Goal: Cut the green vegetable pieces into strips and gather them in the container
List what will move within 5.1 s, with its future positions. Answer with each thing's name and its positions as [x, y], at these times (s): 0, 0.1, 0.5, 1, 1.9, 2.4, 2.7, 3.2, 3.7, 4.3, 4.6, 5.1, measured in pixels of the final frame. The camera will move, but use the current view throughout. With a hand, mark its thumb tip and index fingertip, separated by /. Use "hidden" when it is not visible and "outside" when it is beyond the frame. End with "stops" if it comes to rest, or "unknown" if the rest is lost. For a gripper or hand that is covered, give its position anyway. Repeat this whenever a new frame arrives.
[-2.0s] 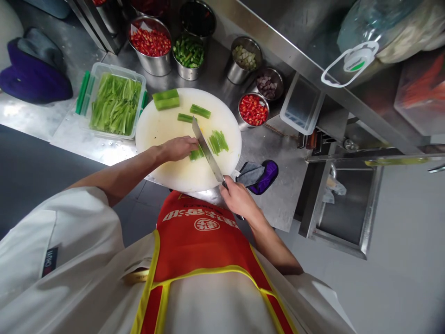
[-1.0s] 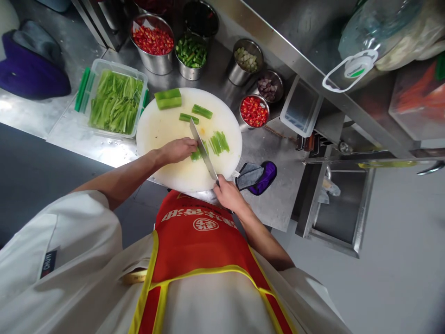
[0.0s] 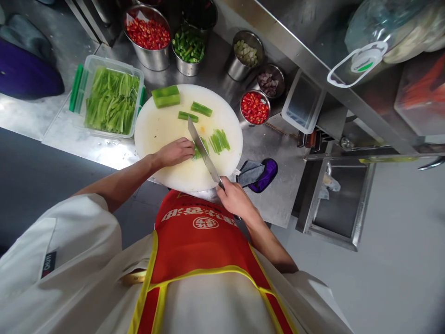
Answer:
steel cleaver: [207, 159] [207, 159] [206, 160] [203, 157] [198, 158] [200, 160] [200, 160] [207, 158] [230, 151] [230, 153] [218, 160] [203, 171]
sliced green vegetable piece: [199, 151] [200, 151] [200, 150] [201, 148] [201, 148] [202, 147] [202, 147] [207, 146] [213, 146] [215, 143] stops
green vegetable piece: [188, 116] [188, 116] [188, 116] [188, 116] [188, 116] [188, 116] [188, 116] [188, 116] [188, 116] [188, 116] [188, 116] [184, 129]
left hand: [194, 156]/[197, 157] [195, 156]/[196, 157] [194, 157]/[196, 156] [194, 157]/[197, 157] [193, 158]/[194, 161] [191, 157]/[192, 160] [191, 158]/[192, 159] [191, 155]/[190, 157] [213, 147]/[213, 146] [211, 138]/[212, 137] [213, 147]/[207, 146] [208, 120]/[202, 120]
right hand: [219, 187]/[216, 185] [220, 188]/[216, 187] [215, 185]/[213, 184] [213, 184]/[211, 184] [211, 187]/[209, 186] [210, 187]/[210, 187] [212, 189]/[212, 190] [217, 186]/[220, 190] [236, 191]/[236, 189] [235, 195]/[230, 170] [224, 194]/[214, 176] [221, 210]/[210, 189]

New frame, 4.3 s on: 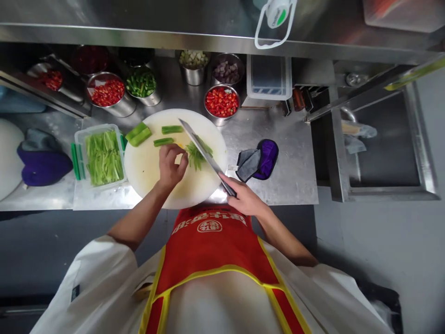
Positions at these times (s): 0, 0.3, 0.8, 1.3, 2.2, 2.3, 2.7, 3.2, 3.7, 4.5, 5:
steel cleaver: [209, 159] [203, 169] [194, 184] [207, 181] [201, 185] [198, 185] [192, 183] [188, 178] [180, 178] [176, 177] [175, 172]
green vegetable piece: [163, 142] [163, 142] [165, 155] [166, 167] [171, 173] [170, 172] [170, 174] [166, 171] [169, 173] stops
left hand: [184, 155]/[185, 153] [194, 160]/[189, 161] [183, 137]/[179, 138] [162, 166]/[169, 165] [174, 185]/[176, 168] [174, 186]/[176, 169] [172, 186]/[175, 169] [159, 170]/[169, 167] [166, 172]/[175, 170] stops
right hand: [229, 197]/[216, 174] [223, 198]/[206, 185] [225, 214]/[207, 199] [232, 212]/[218, 193] [225, 217]/[211, 198] [222, 218]/[208, 199] [210, 216]/[200, 196] [203, 204]/[201, 197] [196, 205]/[196, 201] [193, 198]/[194, 196] [191, 197]/[191, 194]

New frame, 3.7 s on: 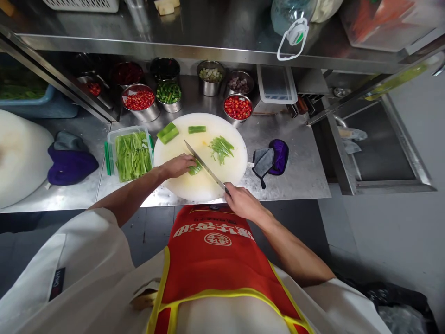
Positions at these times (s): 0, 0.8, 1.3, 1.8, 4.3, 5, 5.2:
steel cleaver: [209, 171] [203, 170] [201, 166] [202, 165] hidden [388, 303] [371, 299]
right hand: [226, 195]/[224, 192] [220, 190]/[220, 189] [218, 189]/[216, 187] [219, 186]/[218, 184] unknown

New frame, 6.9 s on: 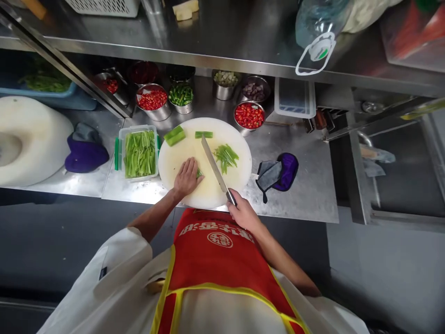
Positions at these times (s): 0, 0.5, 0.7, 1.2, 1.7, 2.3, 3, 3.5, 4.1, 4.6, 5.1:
steel cleaver: [218, 173] [207, 175] [205, 175] [205, 175] [206, 174] [203, 173] [202, 175] [199, 175] [198, 175] stops
left hand: [203, 176]/[197, 161] [191, 176]/[194, 174] [192, 178]/[196, 176] [194, 175]/[199, 174] [194, 175]/[199, 173] [195, 175]/[196, 177] [194, 175]/[197, 176] stops
right hand: [229, 202]/[224, 190] [226, 203]/[218, 193] [224, 205]/[217, 194] [224, 202]/[220, 197] [222, 199]/[218, 196] [221, 199]/[218, 196] [220, 200]/[217, 197] [218, 200]/[216, 198] [216, 200]/[214, 198] stops

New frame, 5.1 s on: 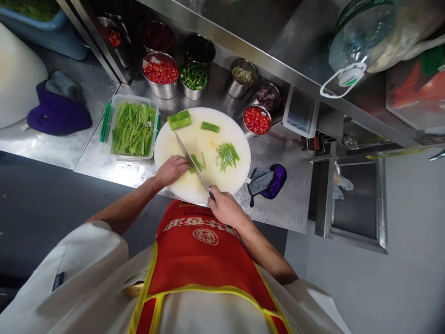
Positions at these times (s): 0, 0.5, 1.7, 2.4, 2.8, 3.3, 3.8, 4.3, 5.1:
steel cleaver: [195, 167] [196, 170] [231, 167] [206, 177] [222, 185] [222, 183] [220, 181] [219, 182] [211, 175]
green vegetable piece: [196, 163] [197, 163] [232, 155] hidden hidden hidden hidden hidden hidden
green vegetable piece: [210, 127] [210, 127] [210, 127] [209, 128] [209, 128] [195, 165] [197, 167] [198, 164] [194, 162]
left hand: [189, 169]/[192, 169] [188, 169]/[190, 171] [216, 151]/[215, 151] [221, 134]/[220, 133] [198, 132]/[201, 131] [189, 172]/[197, 161] [194, 177]/[200, 163] [193, 178]/[199, 163] [189, 172]/[189, 153]
right hand: [209, 198]/[207, 196] [209, 199]/[207, 197] [239, 211]/[233, 186] [222, 218]/[211, 197] [237, 223]/[226, 198] [234, 220]/[228, 199] [231, 220]/[227, 196] [228, 218]/[223, 196] [216, 206]/[214, 195]

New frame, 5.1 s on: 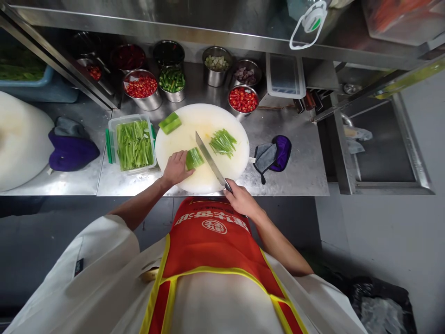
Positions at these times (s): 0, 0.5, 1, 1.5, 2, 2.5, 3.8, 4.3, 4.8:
left hand: [193, 168]/[188, 151] [191, 169]/[188, 153] [191, 168]/[188, 161] [193, 162]/[197, 160] [194, 160]/[197, 157] [191, 170]/[188, 151] [193, 166]/[199, 161] stops

